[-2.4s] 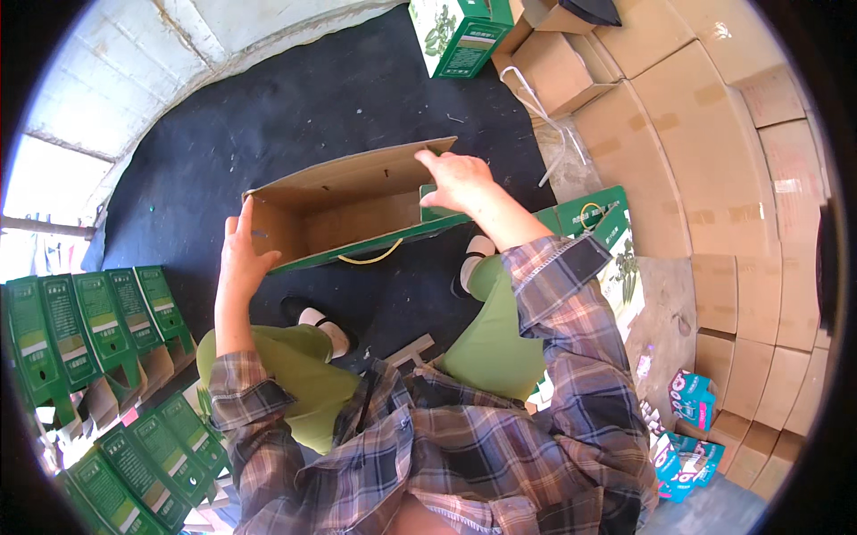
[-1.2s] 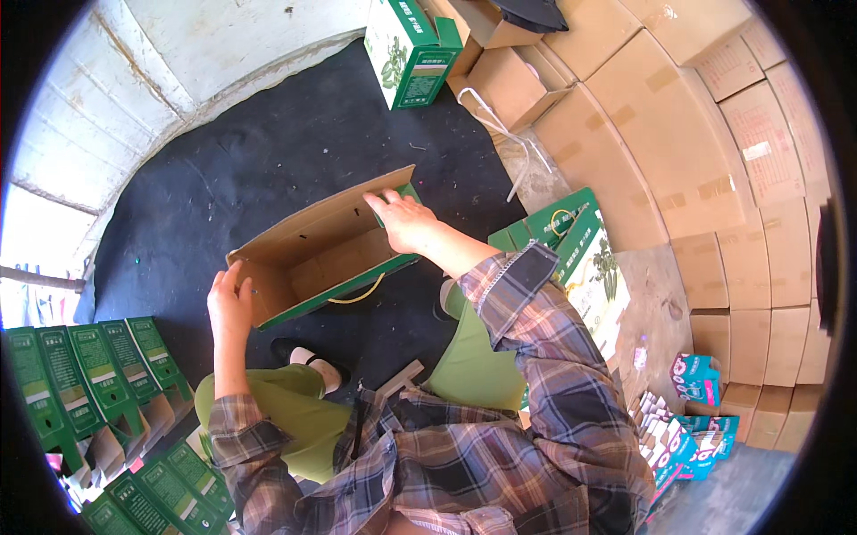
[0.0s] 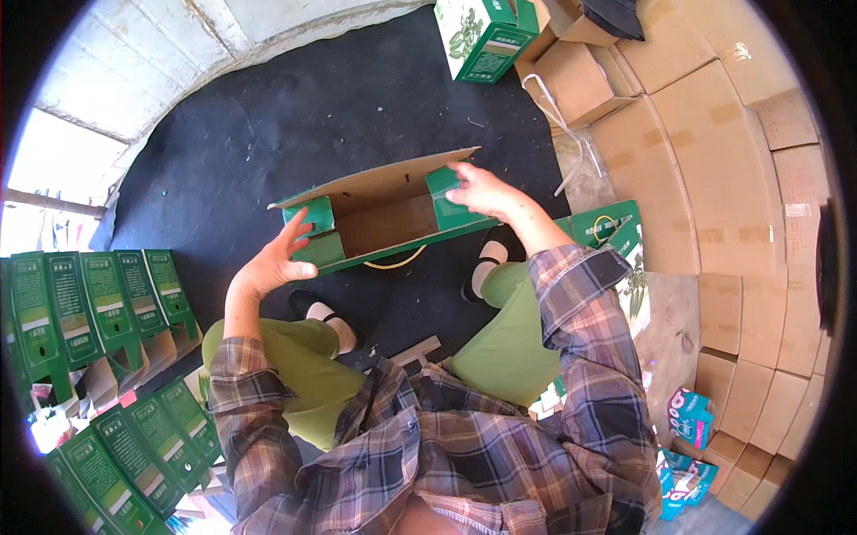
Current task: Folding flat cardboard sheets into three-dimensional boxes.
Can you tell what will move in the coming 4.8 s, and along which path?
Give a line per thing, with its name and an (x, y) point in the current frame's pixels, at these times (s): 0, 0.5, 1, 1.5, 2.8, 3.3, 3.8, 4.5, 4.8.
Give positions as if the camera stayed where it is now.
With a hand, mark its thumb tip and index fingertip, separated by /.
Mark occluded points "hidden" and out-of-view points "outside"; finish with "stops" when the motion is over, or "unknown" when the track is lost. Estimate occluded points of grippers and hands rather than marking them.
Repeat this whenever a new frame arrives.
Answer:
green and white radish gift box: (383, 217) (382, 217) (382, 213) (387, 215) (176, 197) (218, 257) (209, 265) (214, 250) (214, 250)
left hand: (316, 268)/(303, 207) (305, 247)/(309, 218) (326, 271)/(327, 221) (347, 265)/(349, 216) (184, 241)/(196, 230) (236, 277)/(245, 270) (226, 283)/(237, 277) (202, 240)/(200, 218) (356, 243)/(354, 216)
right hand: (445, 192)/(451, 162) (456, 223)/(450, 184) (461, 216)/(444, 196) (462, 226)/(441, 190) (476, 187)/(465, 157) (466, 206)/(456, 177) (446, 216)/(434, 185) (441, 219)/(429, 186) (463, 199)/(455, 163)

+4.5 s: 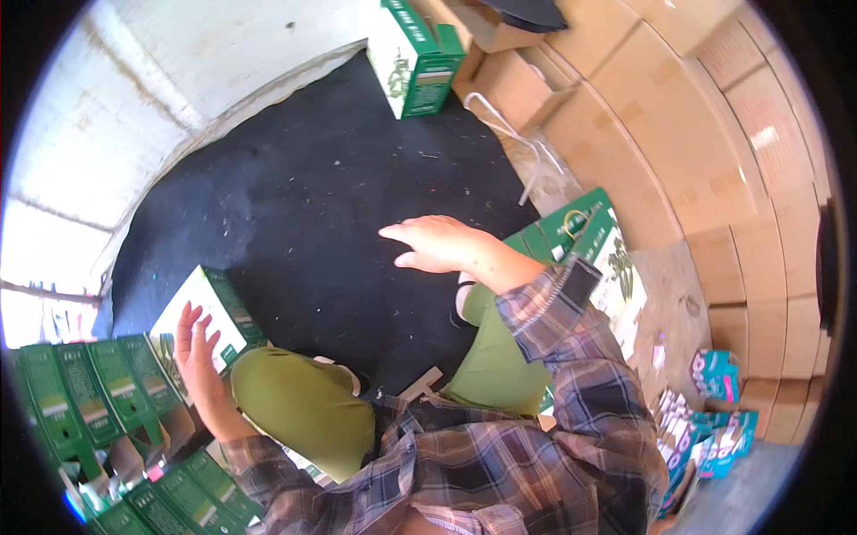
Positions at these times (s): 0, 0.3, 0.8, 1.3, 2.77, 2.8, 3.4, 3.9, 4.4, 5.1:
green and white radish gift box: (616, 281) (616, 281) (616, 281) (597, 303) (404, 261) (397, 256) (358, 262) (344, 275) (355, 278) (351, 267)
left hand: (195, 319)/(189, 300) (331, 298)/(325, 273) (324, 315)/(317, 284) (320, 317)/(314, 288) (190, 303)/(168, 277) (184, 309)/(164, 281) (209, 281)/(223, 273) (219, 279)/(222, 269) (226, 300)/(213, 295) (249, 288)/(240, 275)
right hand: (402, 259)/(386, 231) (416, 237)/(403, 205) (554, 279)/(553, 275) (539, 351)/(531, 356) (540, 187)/(512, 192) (530, 179)/(505, 188) (496, 160)/(486, 171) (490, 157)/(479, 164) (457, 168)/(451, 156) (416, 192)/(428, 132)

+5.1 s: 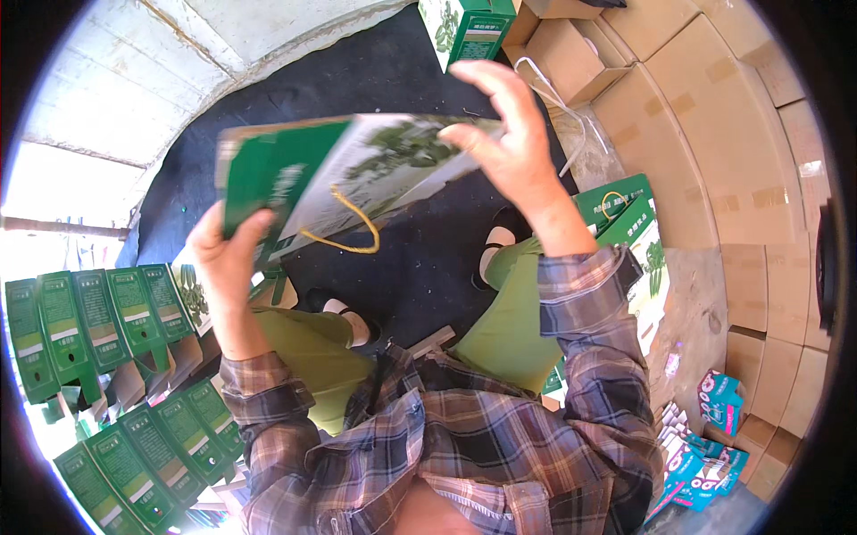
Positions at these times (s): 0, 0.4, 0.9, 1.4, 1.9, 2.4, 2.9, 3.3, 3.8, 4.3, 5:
green and white radish gift box: (355, 181) (335, 127) (329, 138) (361, 209) (352, 219) (348, 218) (350, 204) (361, 194) (352, 203) (377, 211) (368, 215)
left hand: (265, 213)/(258, 198) (176, 244)/(167, 226) (198, 215)/(179, 221) (241, 211)/(251, 205) (246, 227)/(243, 211) (251, 241)/(245, 220) (240, 216)/(235, 207) (263, 228)/(262, 218) (232, 239)/(190, 214) (296, 233)/(303, 214) (274, 229)/(265, 217)
right hand: (446, 128)/(463, 68) (511, 134)/(516, 96) (489, 145)/(485, 136) (443, 162)/(447, 154) (430, 160)/(439, 147) (414, 193)/(413, 189) (432, 204)/(427, 199) (477, 142)/(502, 103) (508, 152)/(505, 109) (533, 163)/(519, 115) (458, 205)/(462, 179)

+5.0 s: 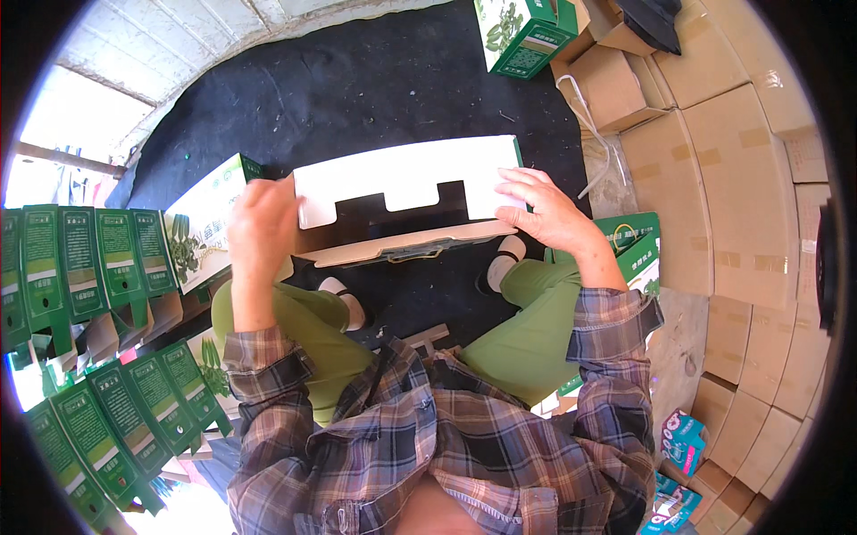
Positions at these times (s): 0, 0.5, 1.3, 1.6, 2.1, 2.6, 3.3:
green and white radish gift box: (406, 201) (405, 201) (410, 194) (411, 198) (415, 197) (413, 202) (405, 167)
left hand: (299, 196)/(291, 181) (314, 256)/(321, 191) (368, 240)/(360, 195) (371, 247)/(364, 205) (378, 247)/(373, 203) (292, 184)/(309, 188) (294, 194)/(303, 186)
right hand: (499, 210)/(502, 183) (500, 209)/(501, 184) (489, 224)/(476, 176) (490, 233)/(480, 193) (492, 230)/(489, 196) (509, 171)/(505, 175) (516, 169)/(510, 160)

